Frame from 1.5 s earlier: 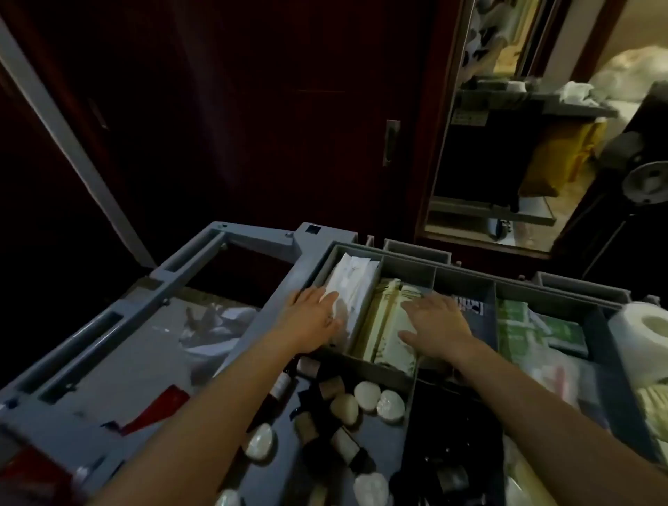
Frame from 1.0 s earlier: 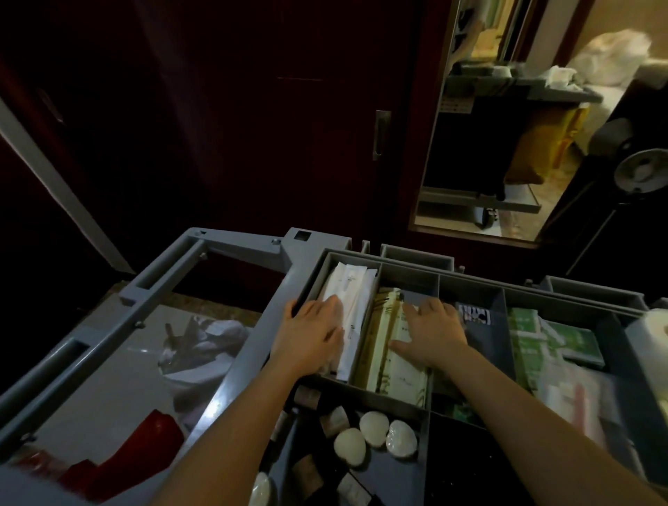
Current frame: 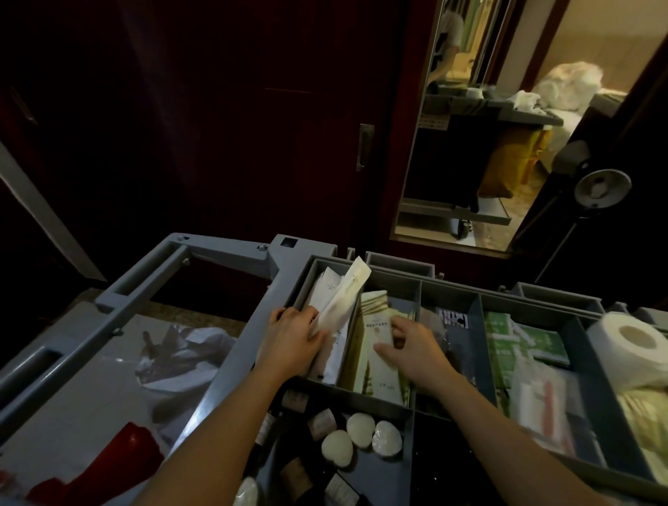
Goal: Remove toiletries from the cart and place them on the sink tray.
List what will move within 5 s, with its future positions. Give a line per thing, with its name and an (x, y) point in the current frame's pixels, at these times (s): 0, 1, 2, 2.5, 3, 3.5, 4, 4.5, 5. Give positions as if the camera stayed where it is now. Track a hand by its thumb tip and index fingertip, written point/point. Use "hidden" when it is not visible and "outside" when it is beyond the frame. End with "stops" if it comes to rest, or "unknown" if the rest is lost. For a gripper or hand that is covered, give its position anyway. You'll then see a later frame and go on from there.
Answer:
long white toiletry packet: (337, 310) outside hidden hidden hidden hidden hidden hidden hidden
cream packet with green stripes: (381, 347) outside hidden hidden hidden hidden hidden hidden hidden
left hand: (327, 321)/(320, 314) outside unknown
right hand: (375, 341)/(374, 323) (338, 474)/(344, 466) unknown

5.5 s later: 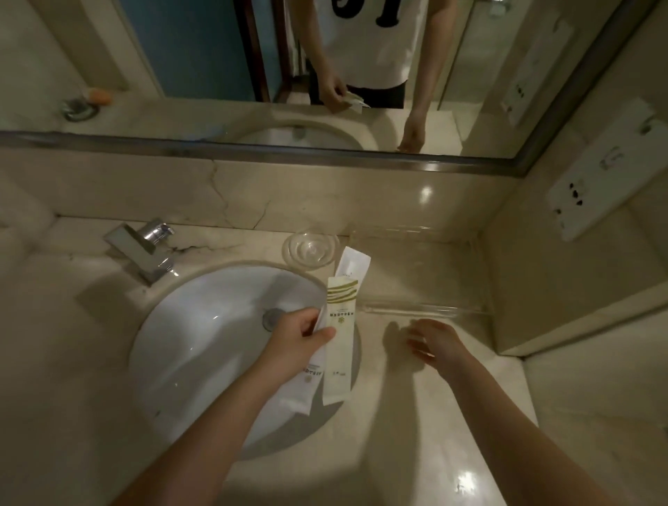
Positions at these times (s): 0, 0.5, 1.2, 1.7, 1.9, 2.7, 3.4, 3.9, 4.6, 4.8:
long white toiletry packet: (323, 329) (314, 326) (324, 352) (331, 345) (326, 340) (344, 310) (403, 350) (405, 370) stops
cream packet with green stripes: (339, 339) (330, 337) (338, 378) (350, 374) (350, 365) (411, 373) (491, 347) (472, 356) (439, 343) (415, 350)
clear acrylic tray drawer: (417, 280) (417, 294) (424, 347) (417, 345) stops
left hand: (331, 330)/(338, 324) (323, 326)/(330, 318) (334, 359)/(341, 354) (345, 353)/(353, 345) (346, 346)/(348, 329) (349, 310)/(349, 306) (361, 332)/(363, 335) (378, 352)/(381, 350) (396, 312)/(401, 282) (373, 317)/(373, 316)
right hand: (413, 324)/(410, 327) (425, 337)/(417, 335) (431, 405)/(426, 410) (379, 356)/(371, 346) (343, 369)/(337, 338) (376, 374)/(382, 366) (466, 357)/(468, 358) (470, 362)/(470, 351) (418, 354)/(415, 350) (395, 363)/(396, 354)

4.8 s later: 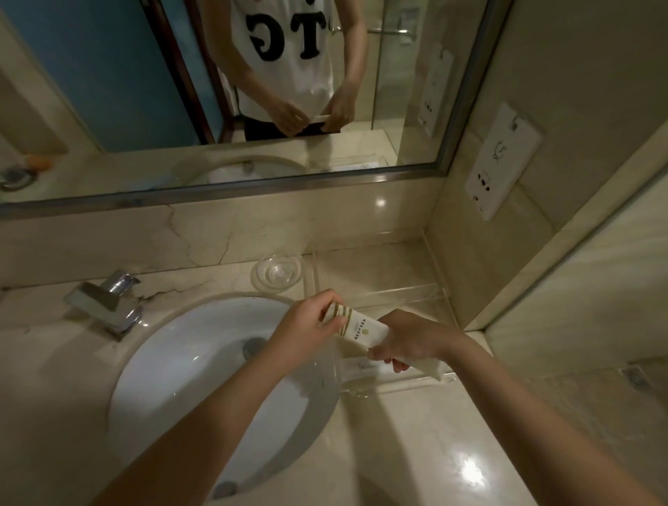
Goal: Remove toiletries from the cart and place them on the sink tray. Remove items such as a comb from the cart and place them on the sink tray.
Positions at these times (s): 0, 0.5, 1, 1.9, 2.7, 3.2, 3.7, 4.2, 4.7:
cream packet with green stripes: (384, 338) (384, 337) (385, 342) (385, 356) hidden hidden hidden hidden hidden
left hand: (342, 317)/(342, 316) (340, 334)/(347, 326) (330, 365)/(340, 352) (373, 338)/(381, 311) outside unknown
right hand: (370, 354)/(369, 346) (408, 334)/(401, 323) (402, 332)/(405, 328) (407, 340)/(411, 321) outside unknown

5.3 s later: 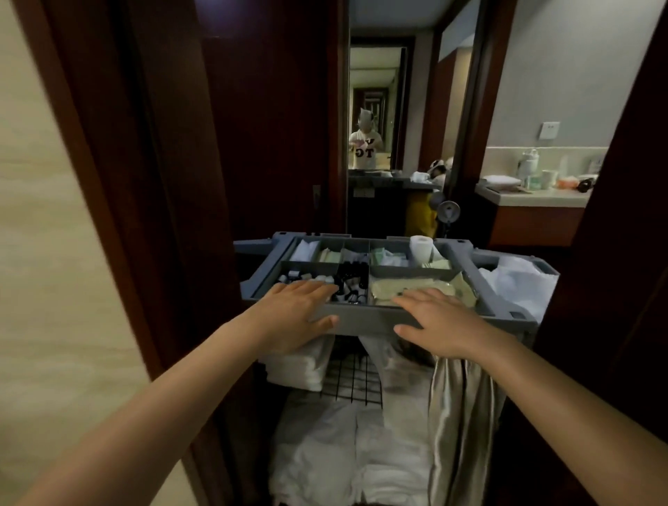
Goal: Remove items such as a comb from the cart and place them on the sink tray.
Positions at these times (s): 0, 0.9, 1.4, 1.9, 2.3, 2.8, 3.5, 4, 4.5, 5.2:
black razor kit in clear wrapper: hidden hidden (357, 262) (357, 262) (355, 263) (354, 263) (357, 262) (360, 253) (352, 231) (316, 245)
frosted sachet with cotton swabs and red file: hidden (390, 266) (390, 266) (390, 266) (389, 263) (387, 265) (386, 260) (386, 256) (366, 230) (326, 233)
left hand: (340, 314)/(341, 280) (351, 242)/(351, 231) (356, 256)/(354, 249) (362, 263)/(354, 250) (360, 264)/(353, 256) (356, 264)/(352, 258) (366, 263)/(357, 257) (362, 253)/(359, 254) (352, 233)/(350, 224) (315, 240)/(314, 235)
right hand: (390, 324)/(387, 289) (382, 248)/(382, 241) (388, 261)/(392, 255) (383, 267)/(387, 247) (386, 267)/(385, 244) (389, 265)/(387, 256) (389, 261)/(388, 253) (390, 255)/(389, 247) (366, 225)/(360, 225) (320, 232)/(320, 233)

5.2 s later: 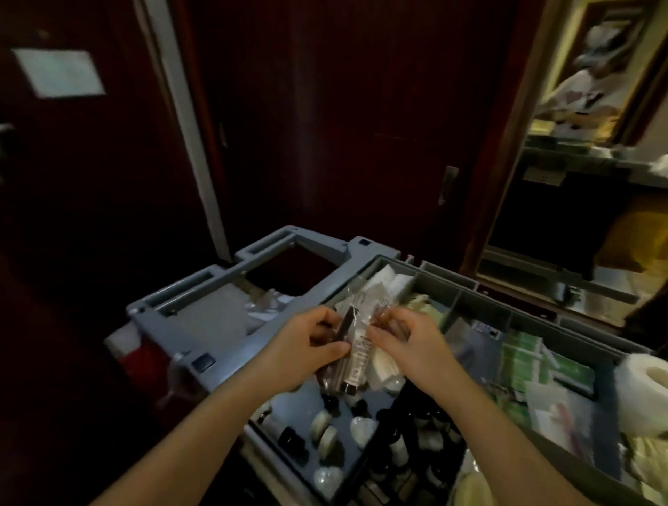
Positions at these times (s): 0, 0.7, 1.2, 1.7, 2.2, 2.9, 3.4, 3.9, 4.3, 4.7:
black razor kit in clear wrapper: (350, 349) outside hidden hidden hidden hidden hidden hidden hidden hidden
frosted sachet with cotton swabs and red file: (380, 334) outside hidden hidden hidden hidden hidden hidden hidden hidden
left hand: (346, 345)/(349, 330) outside unknown
right hand: (364, 329)/(363, 332) outside unknown

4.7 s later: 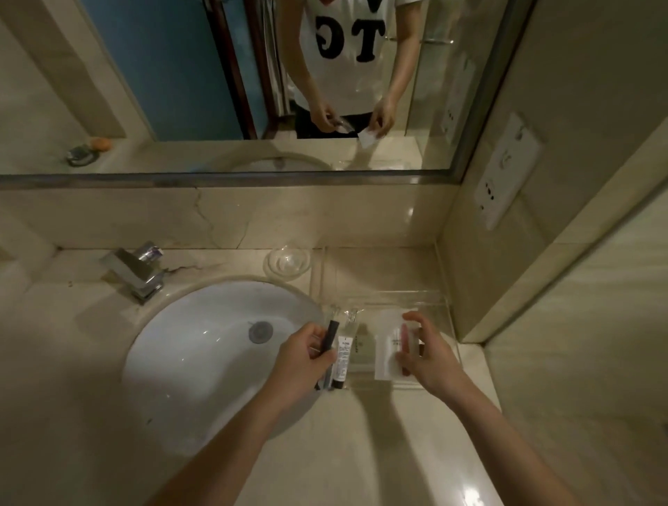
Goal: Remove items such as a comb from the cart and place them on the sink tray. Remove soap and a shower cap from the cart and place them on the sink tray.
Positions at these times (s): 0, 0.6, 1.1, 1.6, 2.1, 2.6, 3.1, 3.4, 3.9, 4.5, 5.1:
black razor kit in clear wrapper: (337, 349) (335, 337) (332, 339) (350, 338) (348, 329) (350, 338) (349, 346) (348, 341) (346, 335) (347, 350) (347, 350)
frosted sachet with cotton swabs and red file: (397, 344) (392, 329) (382, 325) (372, 304) (372, 304) (371, 324) (377, 329) (377, 331) (371, 329) (377, 334) hidden
left hand: (332, 354)/(329, 345) (331, 335)/(331, 328) (330, 336)/(328, 329) (351, 336)/(355, 323) (342, 331)/(335, 306) (341, 373)/(339, 345) (340, 379)/(343, 340) (352, 355)/(357, 314) (343, 344)/(347, 314) (372, 334)/(382, 303) (385, 456)/(446, 411)
right hand: (401, 354)/(400, 318) (398, 342)/(394, 326) (387, 341)/(388, 328) (345, 316)/(344, 333) (360, 324)/(366, 304) (378, 345)/(377, 322) (383, 341)/(387, 327) (384, 342)/(383, 320) (378, 334)/(378, 317) (401, 344)/(404, 314) (465, 475)/(501, 416)

